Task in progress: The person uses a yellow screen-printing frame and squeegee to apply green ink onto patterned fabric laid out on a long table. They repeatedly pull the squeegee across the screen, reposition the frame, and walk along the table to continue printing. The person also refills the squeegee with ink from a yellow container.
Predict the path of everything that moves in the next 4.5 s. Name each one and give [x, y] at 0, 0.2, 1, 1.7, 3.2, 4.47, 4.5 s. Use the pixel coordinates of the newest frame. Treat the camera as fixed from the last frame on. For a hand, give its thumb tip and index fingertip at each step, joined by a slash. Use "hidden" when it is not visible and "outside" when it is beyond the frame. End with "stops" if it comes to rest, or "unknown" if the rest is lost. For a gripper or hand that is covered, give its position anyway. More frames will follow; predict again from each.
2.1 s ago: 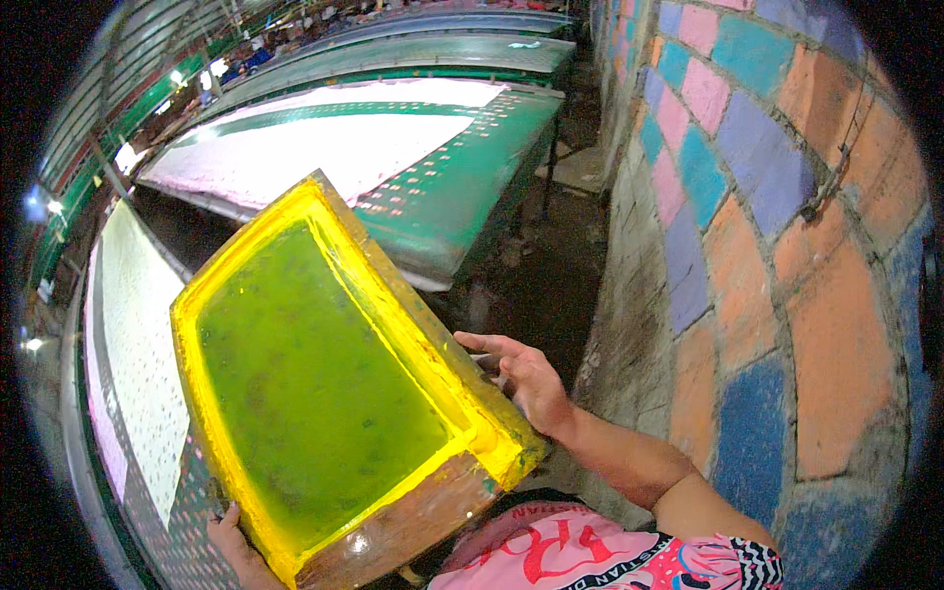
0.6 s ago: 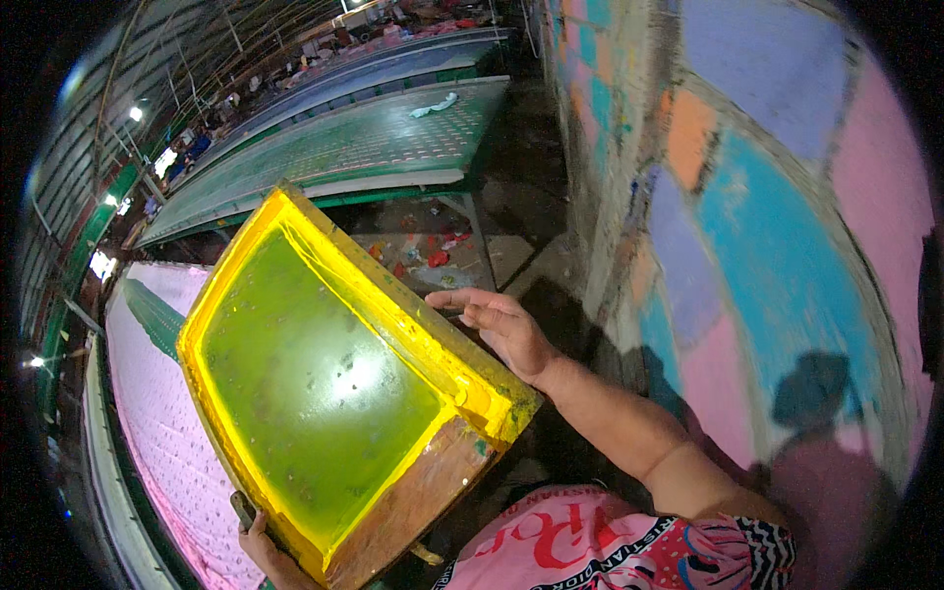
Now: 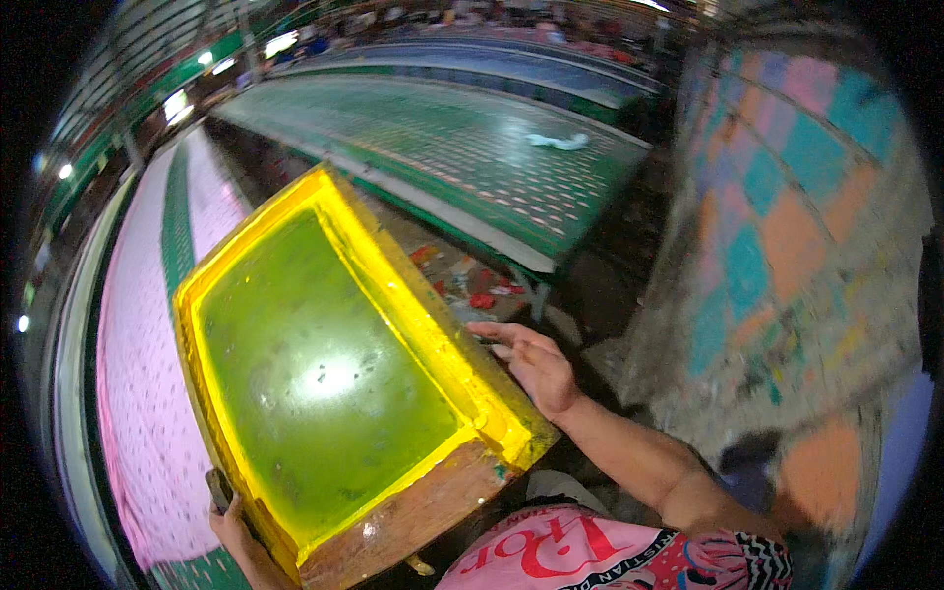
yellow screen-printing frame: [327, 375] [328, 367] [318, 363] [319, 238] [353, 103] [366, 68] [367, 66]
left hand: [234, 489]/[227, 483] [226, 482]/[210, 475] [226, 504]/[215, 498] [238, 363]/[229, 363] [299, 133]/[291, 137] [336, 84]/[331, 87] [337, 83]/[332, 85]
right hand: [516, 345]/[481, 327] [535, 357]/[496, 338] [528, 312]/[488, 308] [469, 193]/[445, 196] [409, 90]/[402, 92] [402, 63]/[398, 65] [402, 61]/[398, 63]

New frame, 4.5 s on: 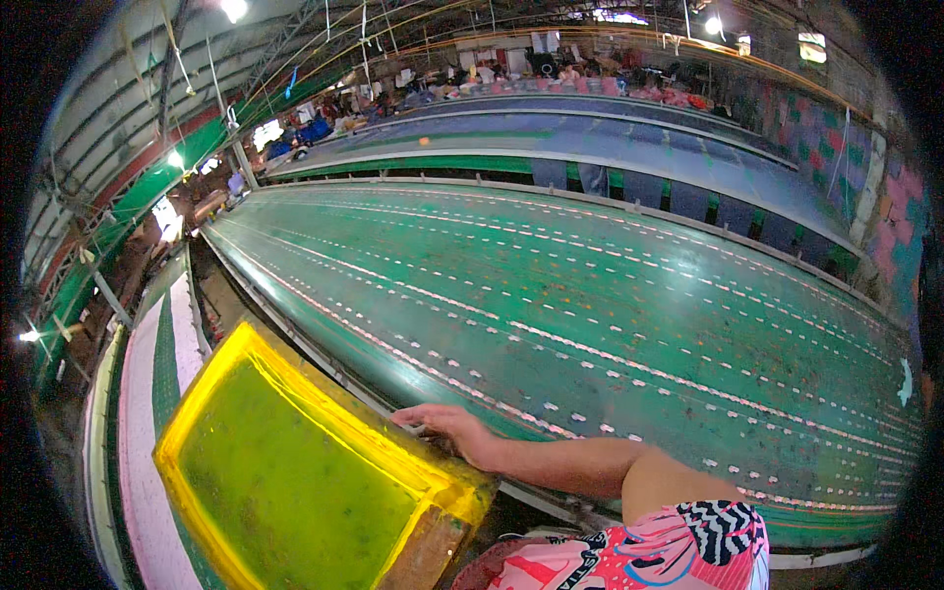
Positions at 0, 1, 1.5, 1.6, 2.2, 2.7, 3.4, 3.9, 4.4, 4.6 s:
yellow screen-printing frame: [292, 478] [237, 327] [214, 299] [213, 293] [211, 272] [210, 258] [207, 252] [189, 256] [179, 265] [179, 267]
left hand: [262, 567]/[248, 563] [190, 417]/[185, 419] [177, 368]/[175, 378] [176, 362]/[172, 373] [174, 321]/[171, 332] [178, 302]/[174, 305] [186, 283]/[184, 283] [173, 291]/[171, 292] [167, 297]/[165, 299] [167, 299]/[164, 301]
right hand: [425, 420]/[398, 422] [301, 299]/[293, 300] [260, 273]/[255, 275] [258, 268]/[253, 269] [249, 246]/[247, 249] [240, 239]/[241, 240] [243, 233]/[243, 234] [218, 232]/[217, 235] [205, 236]/[204, 241] [205, 238]/[204, 243]

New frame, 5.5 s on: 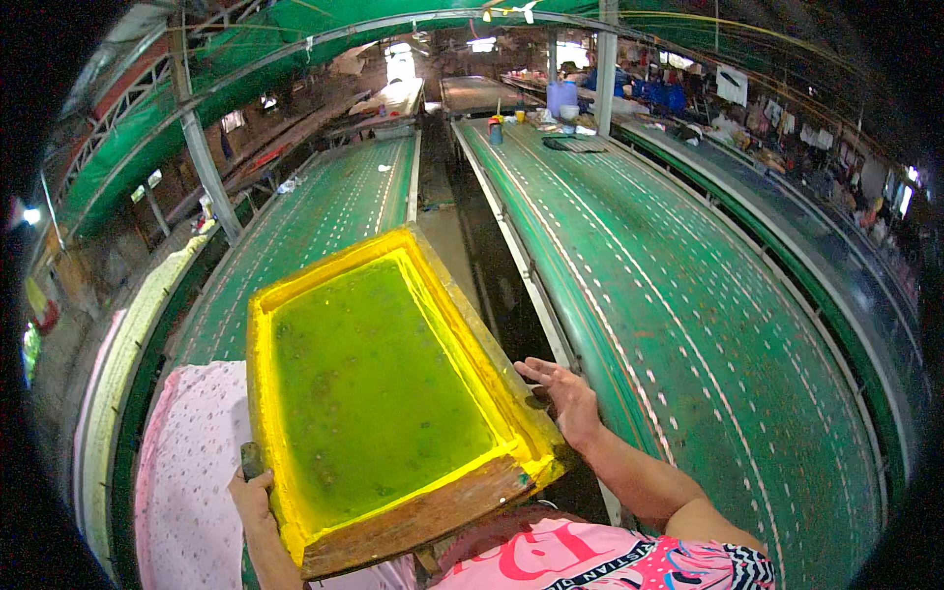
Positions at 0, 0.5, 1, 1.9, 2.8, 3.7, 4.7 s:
yellow screen-printing frame: [376, 386] [394, 252] [417, 189] [515, 162] [545, 177] stops
black ink jar: [496, 133] [496, 133] [496, 133] [496, 133] [496, 133] [499, 131] [515, 131]
left hand: [270, 475]/[263, 464] [303, 328]/[295, 319] [335, 249]/[329, 243] [474, 156]/[477, 153] [518, 162]/[521, 162] [505, 143]/[499, 138] [511, 140]/[509, 133]
right hand: [556, 370]/[529, 362] [517, 250]/[500, 248] [498, 192]/[488, 194] [554, 185]/[556, 186] [537, 196]/[548, 199] [511, 152]/[518, 148] [498, 136]/[503, 132]

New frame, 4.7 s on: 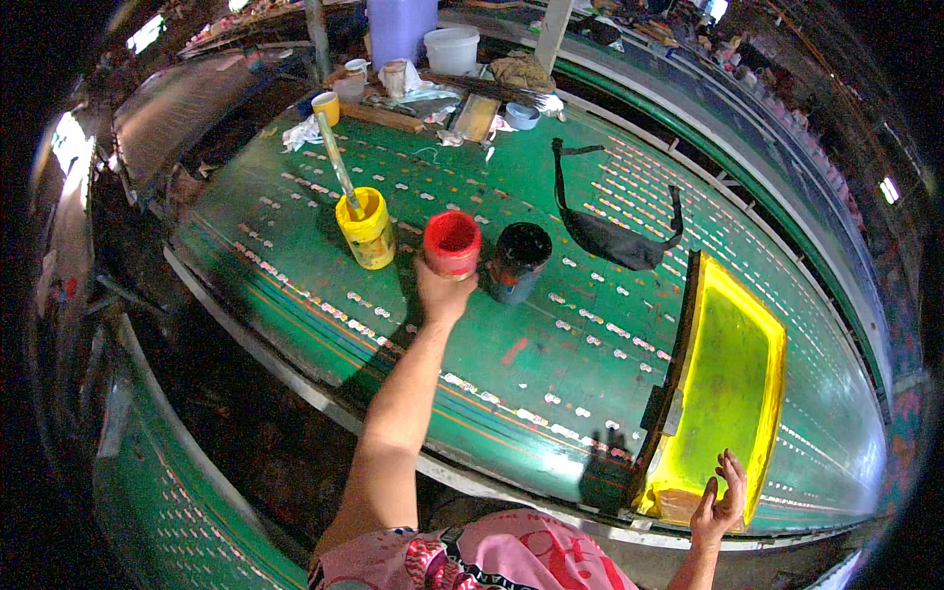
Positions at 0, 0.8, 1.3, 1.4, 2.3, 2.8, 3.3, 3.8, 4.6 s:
wooden squeegee: [686, 507] [686, 507] [680, 512] [682, 512] [739, 364] [738, 301] [737, 347] [739, 429] [671, 473]
red ink jar: [451, 248] [469, 241] stops
yellow ink jar with stirring stick: [366, 229] [367, 247] [523, 385] [577, 385] [644, 359] [644, 359] [644, 359] [644, 359] [619, 409]
left hand: [471, 272]/[431, 241] [381, 263]/[356, 233] [503, 397]/[494, 352] [552, 397]/[544, 358] [574, 402]/[568, 380] [570, 414]/[574, 387] [575, 404]/[571, 382] [601, 380]/[564, 344] [604, 419]/[582, 381]
right hand: [717, 481]/[726, 460] [711, 512]/[725, 493] [698, 526]/[701, 507] [699, 527]/[701, 508] [757, 387]/[760, 367] [756, 319]/[753, 304] [756, 371]/[755, 360] [748, 461]/[752, 448] [704, 494]/[704, 471]

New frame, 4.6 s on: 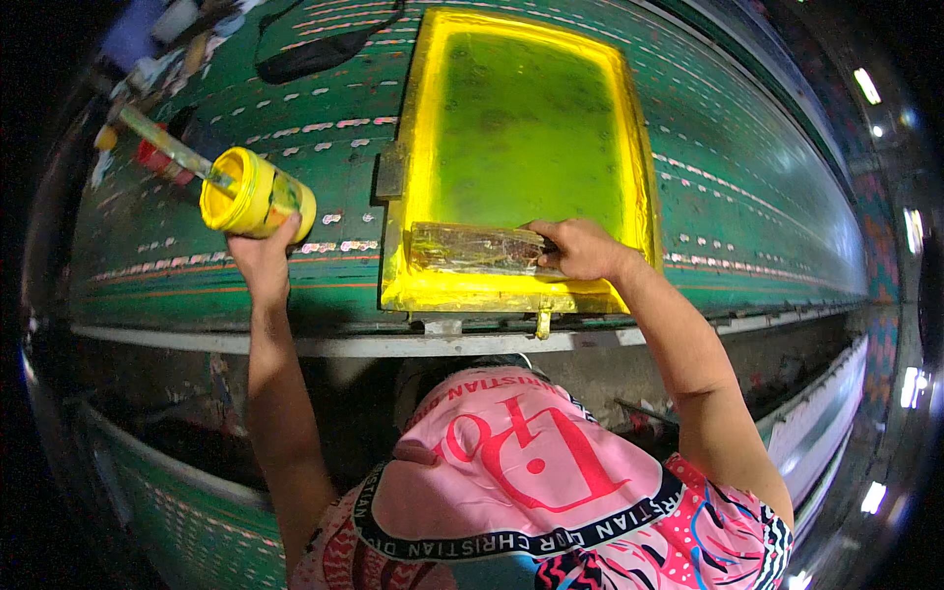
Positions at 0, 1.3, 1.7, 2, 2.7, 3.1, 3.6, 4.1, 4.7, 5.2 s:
wooden squeegee: [494, 251] outside hidden [797, 23] [589, 50] [580, 91] [666, 122] [588, 219] [525, 289] [524, 282]
yellow ink jar with stirring stick: [257, 196] [469, 246] [564, 195] [555, 176] [555, 172] [497, 154] [415, 144] [228, 148] [206, 186] [191, 202]
left hand: [295, 215]/[254, 193] [486, 274]/[430, 212] [567, 238]/[534, 165] [561, 229]/[524, 140] [554, 230]/[502, 130] [515, 220]/[448, 122] [446, 198]/[383, 118] [264, 164]/[215, 158] [232, 188]/[202, 191] [390, 197]/[365, 181]
right hand: [544, 263]/[528, 231] [677, 12]/outside unknown

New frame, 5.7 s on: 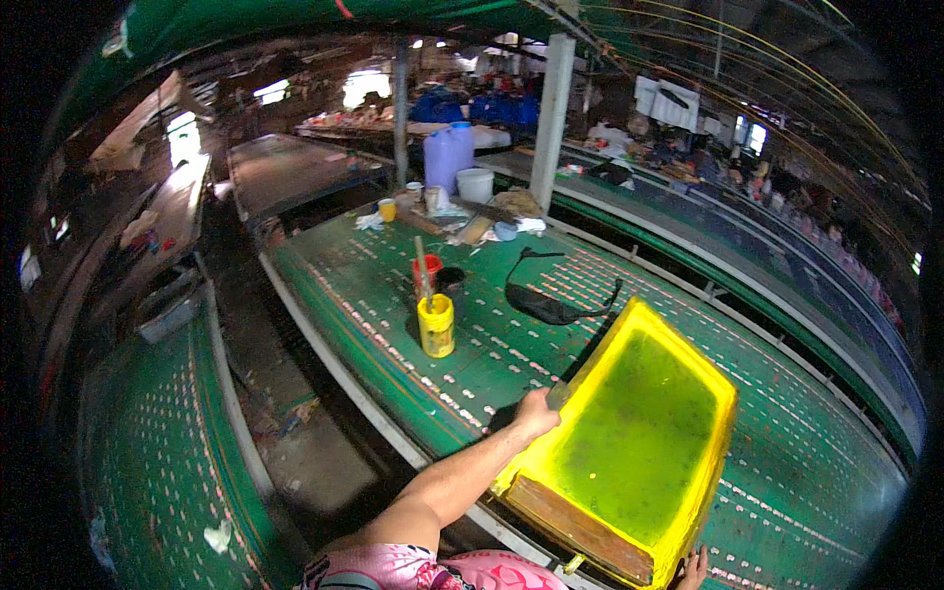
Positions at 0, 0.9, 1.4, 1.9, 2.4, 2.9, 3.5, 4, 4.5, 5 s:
yellow screen-printing frame: [631, 435] [324, 244] [218, 227] [214, 202] [244, 215] [275, 191] [350, 179] [416, 174] [470, 155] [500, 135]
left hand: [557, 421]/[556, 398] [221, 258]/[221, 246] [151, 254]/[155, 252] [155, 250]/[153, 247] [190, 264]/[187, 258] [211, 229]/[211, 224] [306, 184]/[313, 178] [383, 173]/[391, 169] [435, 156]/[441, 155] [468, 147]/[474, 146]
right hand: [696, 553]/[701, 543] [528, 249]/[532, 219] [335, 177]/[339, 163] [283, 194]/[285, 188] [309, 220]/[308, 214] [319, 217]/[325, 208] [343, 211]/[369, 200] [367, 198]/[389, 193] [450, 165]/[467, 159] [491, 126]/[500, 119]

